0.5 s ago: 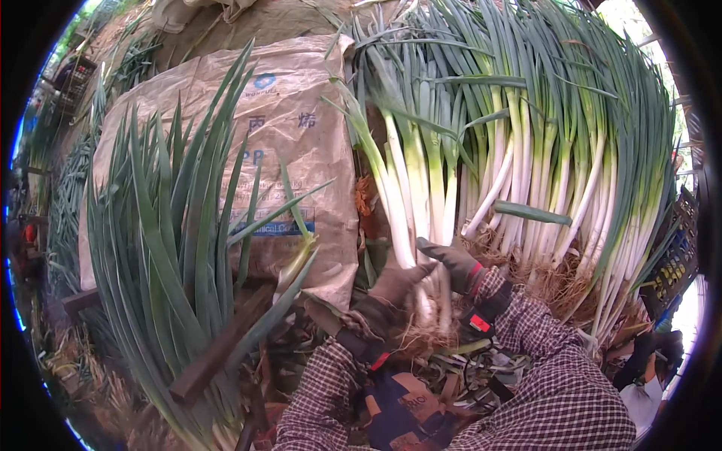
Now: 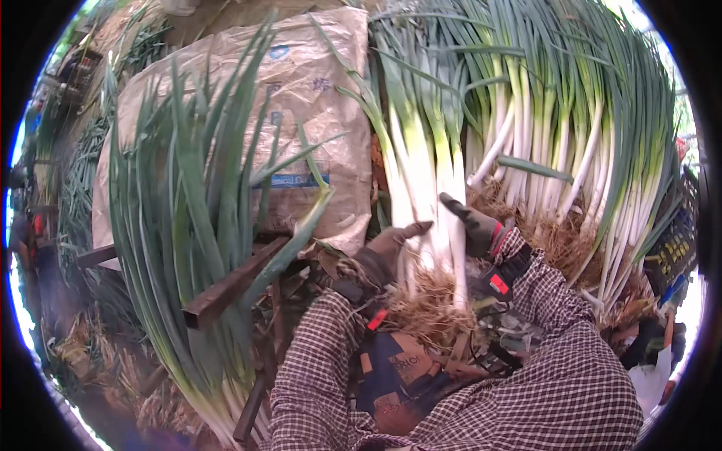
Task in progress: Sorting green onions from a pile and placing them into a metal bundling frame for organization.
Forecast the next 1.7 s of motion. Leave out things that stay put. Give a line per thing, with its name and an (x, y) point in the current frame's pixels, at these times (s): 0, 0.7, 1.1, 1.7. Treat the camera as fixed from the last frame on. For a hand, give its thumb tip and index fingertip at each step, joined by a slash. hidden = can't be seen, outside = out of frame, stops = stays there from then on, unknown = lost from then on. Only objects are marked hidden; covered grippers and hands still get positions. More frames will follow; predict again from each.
bunch of green onions: (422, 171) (431, 142) (447, 177) (165, 373)
left hand: (430, 228)/(436, 231) (482, 275)/(442, 215) (433, 425)/(410, 378) (217, 432)/(167, 426)
right hand: (452, 195)/(434, 204) (463, 196)/(443, 191) (395, 232)/(359, 227) (186, 423)/(182, 423)

